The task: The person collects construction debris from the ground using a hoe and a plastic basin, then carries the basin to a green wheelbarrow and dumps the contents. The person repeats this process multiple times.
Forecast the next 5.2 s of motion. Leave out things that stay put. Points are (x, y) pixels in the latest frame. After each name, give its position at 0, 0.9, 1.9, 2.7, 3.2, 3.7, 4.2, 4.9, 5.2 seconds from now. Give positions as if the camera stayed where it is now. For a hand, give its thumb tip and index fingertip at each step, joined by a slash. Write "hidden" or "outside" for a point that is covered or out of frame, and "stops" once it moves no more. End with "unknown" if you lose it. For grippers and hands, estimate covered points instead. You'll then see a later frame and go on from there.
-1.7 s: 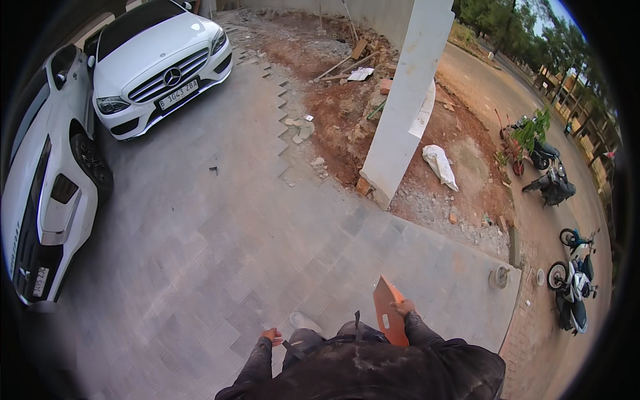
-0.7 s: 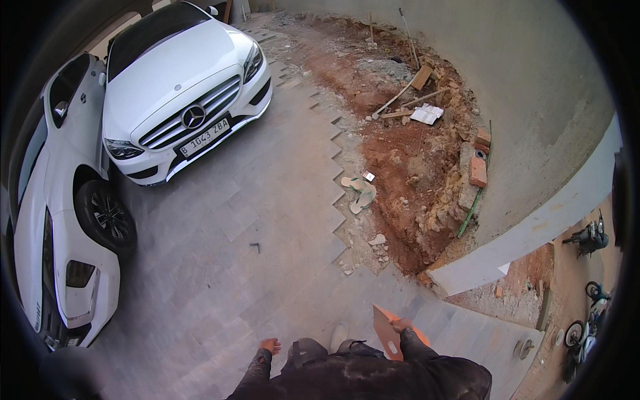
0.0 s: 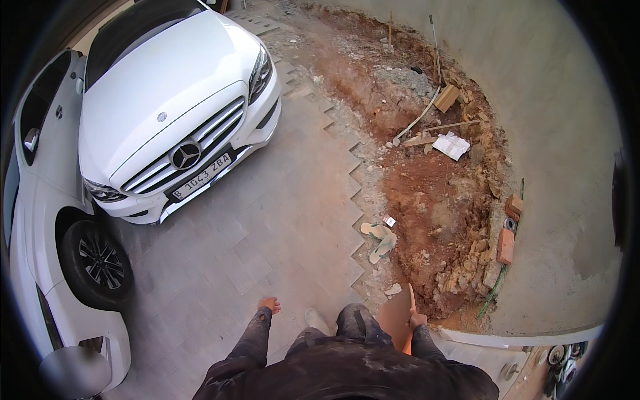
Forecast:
orange plastic scoop basin: (399, 318) (410, 184) (365, 80) (367, 57) (356, 43) (354, 39) (357, 36) (352, 29) (351, 32)
wooden-handled hoe: (390, 32) (390, 32) (390, 32) (390, 32) (390, 32) (390, 32) (396, 34) (387, 44) (386, 45)
left hand: (276, 298)/(277, 300) (306, 155)/(306, 158) (342, 59)/(342, 62) (354, 38)/(352, 39) (344, 26)/(343, 28) (348, 26)/(343, 27) (354, 23)/(347, 23) (349, 17)/(342, 18) (342, 20)/(339, 19)
right hand: (411, 310)/(410, 319) (406, 156)/(407, 161) (398, 65)/(392, 67) (391, 51)/(391, 52) (376, 33)/(376, 35) (389, 23)/(389, 25) (392, 13)/(397, 14) (385, 26)/(385, 26) (383, 27)/(383, 28)

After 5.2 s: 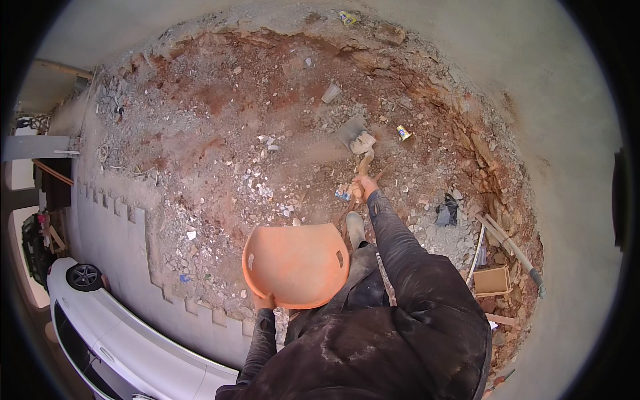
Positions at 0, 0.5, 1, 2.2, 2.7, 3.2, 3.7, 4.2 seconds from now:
orange plastic scoop basin: (296, 265) (299, 256) (304, 253) stops
wooden-handled hoe: (364, 168) (372, 175) (347, 198) (283, 176) (315, 242) (301, 142) (322, 190) (338, 261)
left hand: (270, 296)/(257, 287) (278, 270)/(268, 267) (272, 248)/(271, 252) (291, 202)/(291, 204) (313, 303)/(309, 304) (296, 205)/(290, 204) (301, 245)/(297, 245) (300, 326)/(293, 323)
right hand: (354, 179)/(354, 180) (345, 187)/(347, 187) (307, 207)/(310, 209) (250, 170)/(253, 164) (288, 240)/(295, 236) (267, 142)/(272, 139) (299, 183)/(308, 177) (310, 250)/(315, 248)

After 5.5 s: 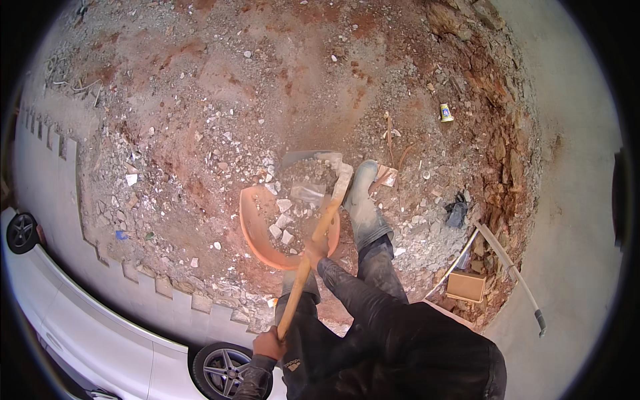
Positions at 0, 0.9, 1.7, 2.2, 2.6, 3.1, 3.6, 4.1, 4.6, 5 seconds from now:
orange plastic scoop basin: (286, 226) (286, 226) (286, 226) (286, 226) (286, 226) (297, 225) (300, 231) (324, 258) stops
wooden-handled hoe: (315, 240) (326, 178) (289, 143) (296, 293) (306, 266) (290, 284) (275, 276) (309, 303) (417, 293) (443, 274)
clear plastic cup: (307, 193) (270, 243) (270, 243) (270, 243) (270, 243) (276, 241) (272, 238) (307, 248) stops
left hand: (284, 338)/(276, 332) (322, 273)/(314, 263) (307, 216)/(297, 210) (298, 385)/(288, 380) (285, 354)/(275, 348) (249, 355)/(244, 350) (236, 337)/(234, 335) (253, 345)/(254, 342) (373, 306)/(373, 300) (422, 285)/(421, 278)
right hand: (307, 235)/(311, 237) (327, 168)/(333, 171) (283, 109)/(288, 110) (288, 292)/(294, 291) (295, 264)/(301, 265) (314, 260)/(314, 262) (318, 258)/(325, 260) (325, 299)/(306, 294) (425, 287)/(423, 288) (450, 261)/(449, 262)

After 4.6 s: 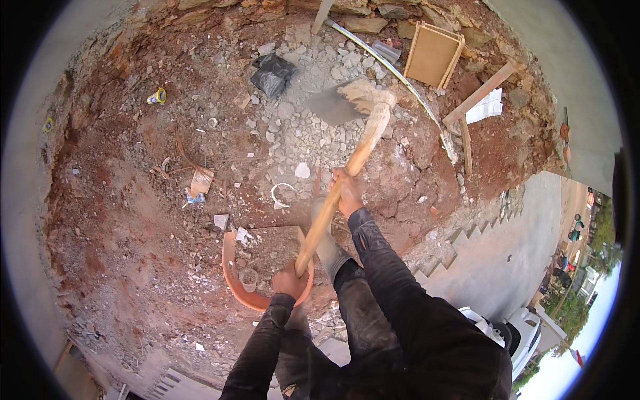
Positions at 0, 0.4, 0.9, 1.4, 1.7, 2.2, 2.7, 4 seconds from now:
wooden-handled hoe: (342, 185) (352, 114) (340, 205) (394, 102) (341, 172) (346, 130) (309, 272) (301, 234)
black plastic bag: (272, 75) (272, 75) (272, 75) (272, 75) (272, 75) (272, 75) (272, 75) (244, 185)
white plastic ring: (283, 195) (283, 195) (283, 195) (283, 195) (283, 195) (283, 195) hidden (253, 145)
left hand: (305, 270)/(296, 266) (337, 167)/(327, 163) (297, 285)/(288, 276) (325, 161)/(317, 156) (311, 259)/(301, 256) (312, 210)/(305, 207) (285, 364)/(275, 362) (327, 332)/(322, 331)
right hand: (336, 170)/(337, 171) (345, 90)/(348, 91) (324, 200)/(326, 202) (398, 81)/(401, 83) (328, 167)/(330, 171) (346, 117)/(347, 123) (293, 279)/(298, 280) (288, 268)/(292, 261)

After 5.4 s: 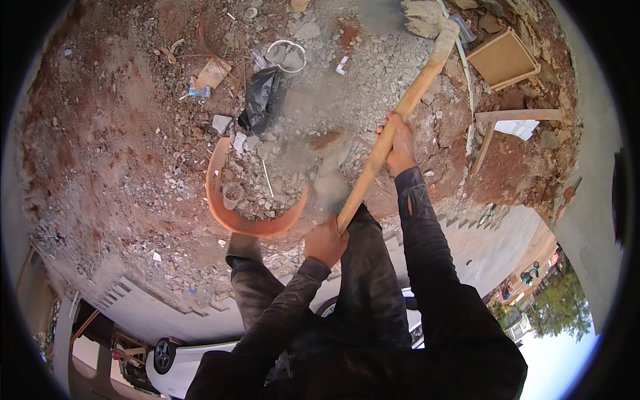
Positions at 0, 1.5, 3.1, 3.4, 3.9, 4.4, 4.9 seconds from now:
wooden-handled hoe: (395, 125) (316, 89) (274, 189) (250, 279) (326, 206) (233, 131) hidden
black plastic bag: (260, 100) (260, 100) (212, 157) (194, 202) (193, 216) (193, 216) (201, 182)
left hand: (344, 231)/(335, 225) (288, 179)/(282, 172) (265, 287)/(258, 280) (235, 353)/(228, 351) (278, 285)/(270, 279) (166, 189)/(162, 163) (201, 191)/(191, 185)
right hand: (386, 117)/(385, 119) (304, 72)/(309, 75) (261, 186)/(266, 188) (236, 286)/(245, 280) (324, 188)/(324, 188) (290, 150)/(288, 141) (325, 169)/(319, 143)

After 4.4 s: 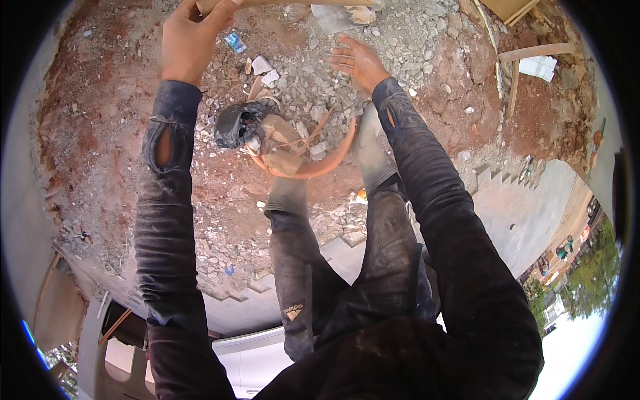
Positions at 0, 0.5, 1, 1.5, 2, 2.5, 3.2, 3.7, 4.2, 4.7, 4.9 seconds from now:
orange plastic scoop basin: (300, 135) (300, 135) (300, 135) (300, 135) (300, 135) (301, 138) (402, 228) (535, 266) (566, 264) stops
wooden-handled hoe: (295, 3) hidden hidden hidden hidden hidden (428, 34) hidden hidden hidden hidden
black plastic bag: (238, 124) (242, 122) (309, 137) (281, 146) (281, 146) (284, 149) (344, 298) (537, 324) hidden hidden hidden
brown rubble chunk: (363, 89) (361, 87) (371, 101) (313, 156) (311, 156) (307, 156) (352, 284) (502, 310) (541, 287) (554, 278) (556, 275)
white plastic ring: (271, 106) (271, 106) (271, 106) (271, 106) (271, 106) (283, 125) (342, 240) (556, 264) (572, 262) stops
left hand: (234, 3)/outside (241, 132)/(230, 128) (318, 163)/(316, 143) (282, 184)/(286, 170) (234, 126)/(238, 133) (248, 109)/(256, 115) (276, 140)/(276, 137) (593, 186)/(574, 163) (571, 248)/(566, 238) (580, 232)/(577, 222) (579, 234)/(577, 225)
right hand: (346, 42)/(341, 42) (373, 103)/(364, 75) (371, 109)/(373, 85) (309, 166)/(326, 143) (376, 132)/(369, 140) (356, 119)/(351, 125) (440, 250)/(418, 239) (509, 286)/(501, 284) (551, 273)/(549, 269) (552, 279)/(549, 276) (550, 282)/(548, 279)

